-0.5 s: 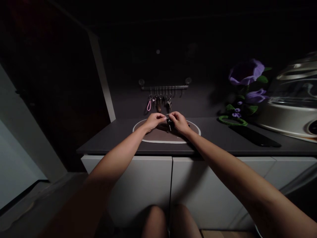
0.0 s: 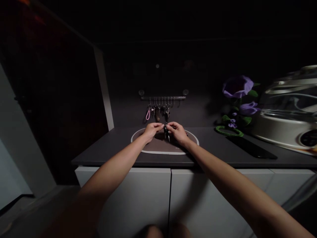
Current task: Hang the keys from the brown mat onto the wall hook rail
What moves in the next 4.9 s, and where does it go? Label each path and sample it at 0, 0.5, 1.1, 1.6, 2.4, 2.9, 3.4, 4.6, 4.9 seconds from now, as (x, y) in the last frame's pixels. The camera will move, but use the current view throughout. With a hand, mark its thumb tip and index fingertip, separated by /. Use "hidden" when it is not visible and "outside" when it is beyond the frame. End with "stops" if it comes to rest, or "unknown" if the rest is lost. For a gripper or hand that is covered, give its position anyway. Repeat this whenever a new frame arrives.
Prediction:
black-headed key bunch: (166, 131) (170, 121) (172, 109) (172, 110) stops
key with red tag: hidden (175, 131) (175, 131) (175, 131) (175, 131) (175, 131) (176, 131) (169, 125) (168, 122)
left hand: (165, 126)/(165, 125) (163, 124)/(163, 123) (162, 125)/(163, 126) (161, 125)/(163, 126) (166, 124)/(167, 123) (172, 130)/(173, 128) (176, 133)/(176, 129) (167, 127)/(168, 125) (165, 124)/(166, 121)
right hand: (166, 126)/(167, 126) (172, 115)/(172, 117) (172, 101)/(172, 104) (172, 104)/(172, 106) (177, 111)/(176, 110) (182, 124)/(181, 123) (182, 125)/(180, 124) (179, 130)/(177, 130) (179, 130)/(177, 132)

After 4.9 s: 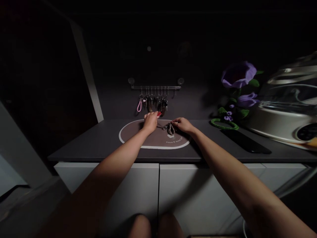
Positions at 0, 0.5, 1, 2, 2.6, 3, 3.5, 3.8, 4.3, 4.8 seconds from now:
keys with braided loop and red strap: (171, 129) (171, 128) (172, 125) (162, 125) (163, 126) (166, 125) (169, 119) (173, 106) (170, 100) (170, 104)
key with red tag: (159, 114) (158, 114) (158, 113) (157, 110) (159, 109) (159, 107) (156, 107) (153, 108) stops
left hand: (157, 116)/(159, 113) (158, 112)/(157, 108) (163, 115)/(165, 112) (162, 111)/(162, 112) (165, 112)/(165, 113) (165, 111)/(165, 112) (158, 111)/(161, 109) (155, 113)/(158, 110) stops
right hand: (172, 123)/(170, 125) (174, 115)/(173, 117) (174, 111)/(173, 112) (168, 119)/(168, 119) (167, 117)/(165, 113) (167, 115)/(168, 115) (171, 108)/(171, 109) (174, 97)/(175, 99) (173, 91)/(172, 93) (173, 95)/(172, 96)

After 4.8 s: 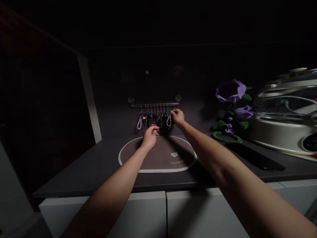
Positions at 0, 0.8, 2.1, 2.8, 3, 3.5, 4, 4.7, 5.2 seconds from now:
key with red tag: (155, 127) (156, 130) (165, 140) (163, 137) (163, 137) (172, 131) (179, 115) (177, 117) (176, 117)
left hand: (156, 131)/(159, 128) (147, 120)/(159, 123) (162, 131)/(162, 129) (162, 131)/(161, 130) (164, 131)/(162, 131) (164, 132)/(163, 133) (163, 134)/(164, 137) (162, 134)/(163, 137) (161, 135)/(158, 127)
right hand: (171, 111)/(170, 112) (166, 126)/(166, 125) (167, 131)/(165, 131) (164, 131)/(163, 128) (164, 132)/(165, 132) (171, 125)/(172, 127) (176, 111)/(177, 113) (176, 113)/(176, 114) (176, 120)/(177, 118)

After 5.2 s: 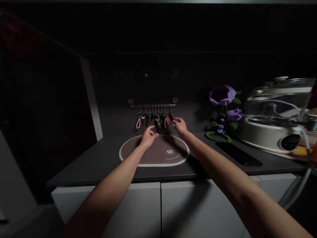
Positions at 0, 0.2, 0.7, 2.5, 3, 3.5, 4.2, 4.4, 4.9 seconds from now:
keys with braided loop and red strap: (167, 121) (167, 121) (167, 121) (163, 118) (161, 108) (160, 135) (170, 144) stops
key with red tag: (172, 118) (172, 118) (172, 118) (170, 113) (170, 105) (164, 125) hidden hidden hidden
key with pink loop: (138, 122) (138, 122) (138, 122) (151, 117) (147, 125) (143, 135) (130, 148) (130, 148) hidden
key bunch with brown fob: (149, 121) (149, 121) (149, 121) (155, 118) (155, 107) (149, 139) (142, 145) stops
left hand: (158, 134)/(155, 126) (160, 134)/(150, 116) (151, 157)/(141, 132) (146, 110)/(150, 112) unknown
right hand: (173, 120)/(173, 118) (168, 127)/(171, 116) (166, 150)/(175, 128) (161, 110)/(161, 110) (167, 104)/(167, 106) (160, 126)/(160, 126) (160, 138)/(157, 134) (153, 125)/(153, 140) (163, 131)/(163, 149)

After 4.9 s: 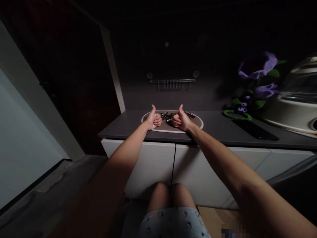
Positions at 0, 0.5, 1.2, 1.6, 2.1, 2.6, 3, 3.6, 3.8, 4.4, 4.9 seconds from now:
key with pink loop: hidden hidden hidden hidden hidden hidden hidden (160, 116) (161, 116) (159, 116) (158, 104)
left hand: (151, 105)/(156, 118) (164, 104)/(162, 109) (159, 116)/(158, 114) (158, 114)/(158, 114) (158, 109)/(158, 108) (160, 106)/(160, 105) (159, 106)/(160, 105) (161, 109)/(162, 109) (162, 108)/(162, 109) (160, 105)/(161, 108) (150, 103)/(152, 104)
right hand: (183, 104)/(181, 120) (173, 101)/(170, 111) (167, 111)/(165, 110) (166, 113)/(164, 113) (164, 112)/(163, 111) (161, 111)/(161, 110) (163, 108)/(163, 109) (167, 105)/(166, 107) (166, 105)/(166, 107) (163, 106)/(164, 108) (162, 93)/(164, 96)

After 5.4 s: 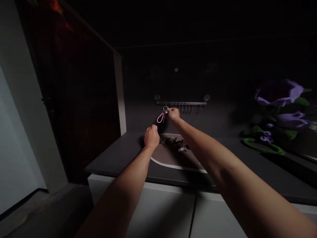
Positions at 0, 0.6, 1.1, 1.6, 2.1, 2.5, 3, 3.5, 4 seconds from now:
left hand: (156, 128)/(157, 129) (155, 128)/(156, 129) (154, 128)/(156, 128) (157, 129)/(159, 130) (164, 137)/(164, 138) (164, 140)/(164, 141) (163, 135)/(164, 137) (166, 133)/(166, 134) (166, 130)/(166, 131)
right hand: (167, 108)/(167, 110) (166, 110)/(166, 112) (168, 114)/(167, 115) (173, 120)/(172, 120) (173, 138)/(171, 138) (171, 140)/(169, 140) (172, 139)/(169, 139) (172, 137)/(169, 135) (172, 134)/(169, 133)

